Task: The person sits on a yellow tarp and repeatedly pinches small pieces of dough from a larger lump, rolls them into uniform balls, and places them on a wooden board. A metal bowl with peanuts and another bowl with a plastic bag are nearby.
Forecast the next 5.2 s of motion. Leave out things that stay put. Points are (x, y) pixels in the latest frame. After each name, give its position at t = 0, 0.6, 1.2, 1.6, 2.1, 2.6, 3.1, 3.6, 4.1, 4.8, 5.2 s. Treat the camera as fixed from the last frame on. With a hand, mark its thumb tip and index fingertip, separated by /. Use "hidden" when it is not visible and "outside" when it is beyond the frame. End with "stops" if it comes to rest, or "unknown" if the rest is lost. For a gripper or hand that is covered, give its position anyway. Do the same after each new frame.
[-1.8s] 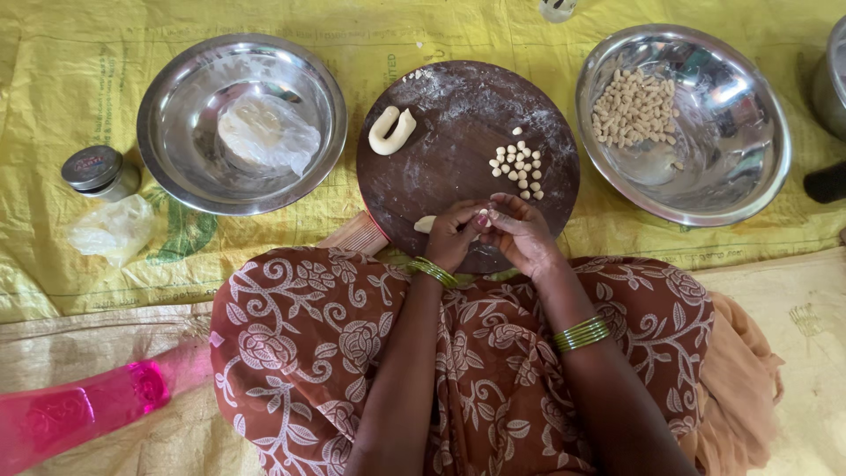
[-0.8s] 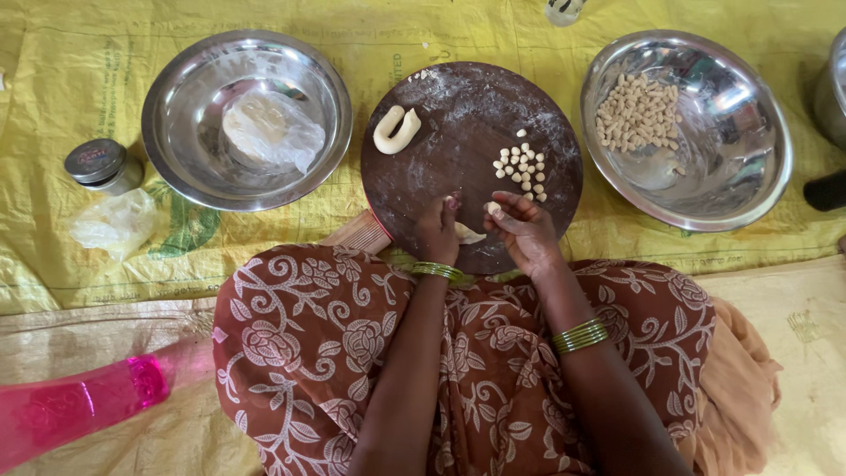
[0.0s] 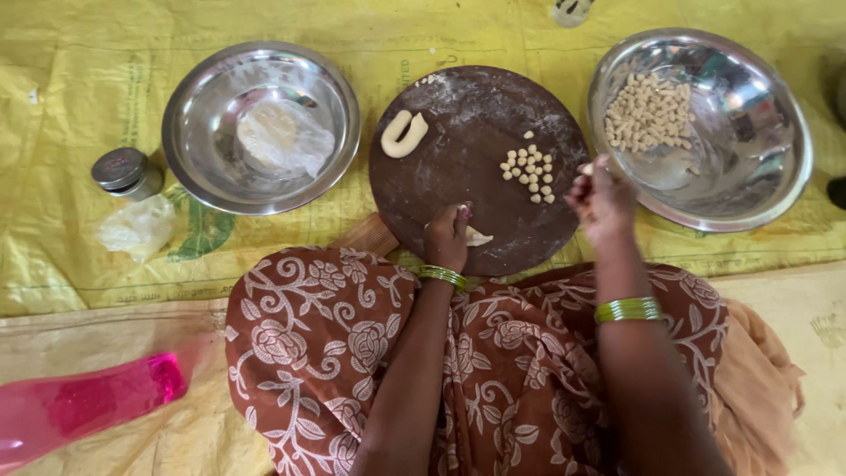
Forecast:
short tapered dough lump: (471, 237) (471, 237) (471, 237) (452, 230) (444, 230) (445, 231) (468, 238) stops
small dough ball: hidden hidden hidden hidden hidden (493, 229) (484, 218) (491, 217) (518, 210) (557, 200) (544, 199)
left hand: (465, 209)/(466, 206) (470, 214)/(465, 206) (453, 206)/(449, 197) (469, 241)/(473, 211) (466, 236)/(471, 233) (465, 240)/(470, 231) (481, 221)/(479, 211) (484, 227)/(486, 213) (464, 221)/(457, 193) (467, 223)/(469, 198) (468, 224)/(469, 196)
right hand: (600, 158)/(581, 176) (597, 163)/(595, 156) (494, 207)/(493, 204) (494, 235)/(495, 229) (497, 240)/(494, 241) (496, 228)/(489, 221) (491, 220)/(489, 219) (491, 216)/(493, 211) (502, 216)/(482, 199) (560, 195)/(555, 190) (552, 191)/(542, 196)

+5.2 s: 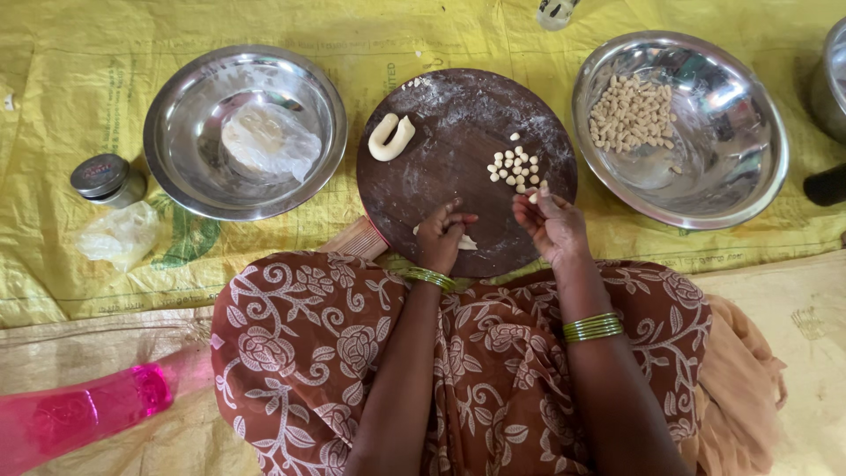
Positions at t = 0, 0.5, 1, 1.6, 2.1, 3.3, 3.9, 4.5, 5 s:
short tapered dough lump: (459, 241) (459, 241) (459, 241) (459, 241) (456, 228) (433, 221) (432, 211) stops
left hand: (459, 225)/(460, 197) (456, 223)/(455, 199) (456, 222)/(455, 199) (446, 228)/(451, 205) (456, 230)/(454, 220) (454, 226)/(453, 213) (478, 218)/(484, 205) (474, 218)/(481, 209) (412, 204)/(411, 195)
right hand: (541, 190)/(532, 196) (537, 190)/(529, 181) (498, 220)/(495, 222) (511, 211)/(511, 206) (470, 243)/(464, 222) (489, 217)/(488, 213) (492, 214)/(489, 216) (481, 216)/(471, 220) (497, 211)/(492, 204)

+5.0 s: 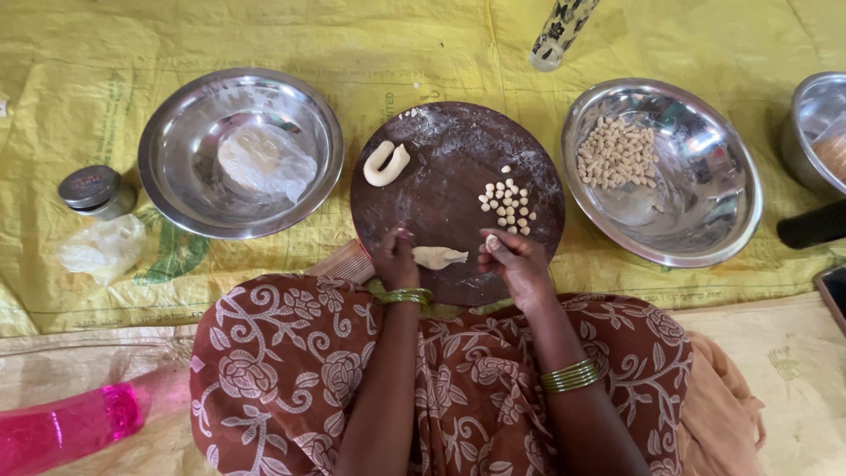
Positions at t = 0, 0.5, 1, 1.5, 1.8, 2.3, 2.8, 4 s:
short tapered dough lump: (435, 257) (435, 257) (435, 257) (435, 257) (435, 257) (435, 257) (435, 257) (387, 284)
small dough ball: (490, 242) (497, 242) (504, 229) (512, 215) hidden hidden hidden hidden
left hand: (403, 231)/(402, 223) (428, 237)/(423, 230) (430, 239)/(424, 234) (451, 238)/(449, 231) (457, 235)/(455, 231) (456, 234)/(424, 216) (442, 245)/(444, 229) (440, 263)/(447, 253)
right hand: (488, 244)/(482, 236) (497, 242)/(494, 237) (482, 259)/(479, 258) (516, 215)/(515, 211) (502, 228)/(488, 217) (464, 237)/(461, 227) (476, 233)/(476, 227) (474, 250)/(468, 247)

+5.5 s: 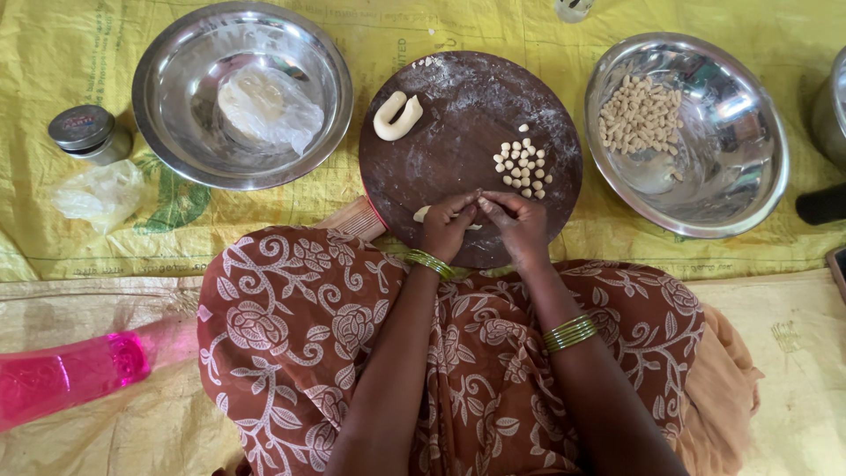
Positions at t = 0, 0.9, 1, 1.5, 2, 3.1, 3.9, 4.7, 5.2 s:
small dough ball: (478, 200) (484, 210) (484, 210) (489, 213) (496, 200) (482, 210) (549, 188) (533, 199) (535, 197)
left hand: (475, 207)/(478, 192) (478, 207)/(478, 204) (477, 204)/(476, 203) (471, 203)/(469, 207) (454, 196)/(458, 206) (478, 210)/(469, 204) (455, 194)/(466, 198) stops
right hand: (485, 205)/(483, 195) (488, 208)/(489, 195) (486, 210)/(489, 195) (488, 210)/(491, 196) (497, 206)/(494, 189) (486, 212)/(480, 205) (552, 193)/(546, 189) (535, 196)/(527, 194) (525, 199)/(519, 200)

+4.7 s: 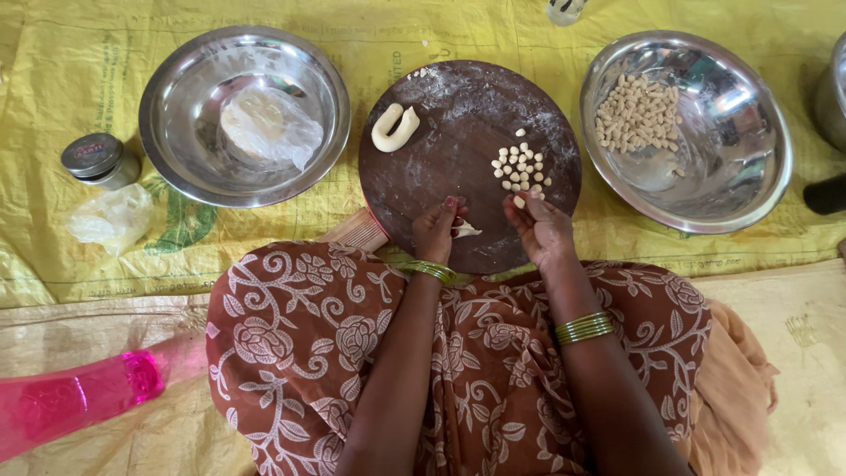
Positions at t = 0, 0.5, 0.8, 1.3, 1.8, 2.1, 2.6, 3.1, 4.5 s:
short tapered dough lump: (461, 229) (461, 229) (461, 229) (461, 229) (461, 229) (461, 229) (448, 223) (452, 222) (439, 223)
small dough ball: (518, 201) (520, 199) (501, 212) (506, 205) (508, 201) (496, 217) (471, 168) stops
left hand: (452, 199)/(463, 202) (451, 198)/(462, 203) (450, 197)/(461, 201) (450, 197)/(461, 202) (451, 198)/(461, 202) (451, 198)/(461, 203) (459, 235)/(461, 221) (456, 228)/(451, 215) (466, 215)/(467, 206)
right hand: (529, 196)/(521, 194) (520, 200)/(514, 201) (506, 205)/(498, 204) (516, 201)/(510, 193) (514, 200)/(509, 196) (501, 210)/(494, 213) (503, 213)/(500, 196) (471, 231)/(473, 220) (487, 213)/(480, 211)

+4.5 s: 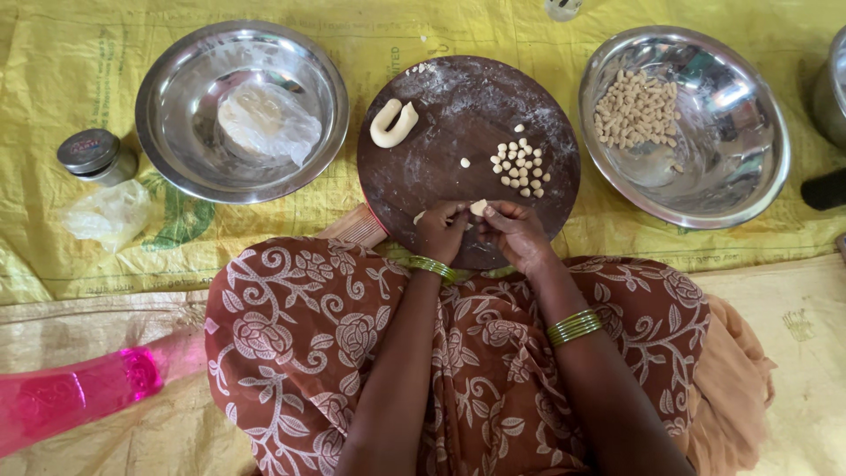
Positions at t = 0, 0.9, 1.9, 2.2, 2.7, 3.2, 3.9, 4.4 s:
left hand: (466, 212)/(467, 202) (474, 218)/(478, 198) (475, 216)/(476, 205) (479, 216)/(482, 203) (487, 243)/(494, 196) (453, 212)/(444, 186) (463, 216)/(459, 195) (467, 218)/(468, 197)

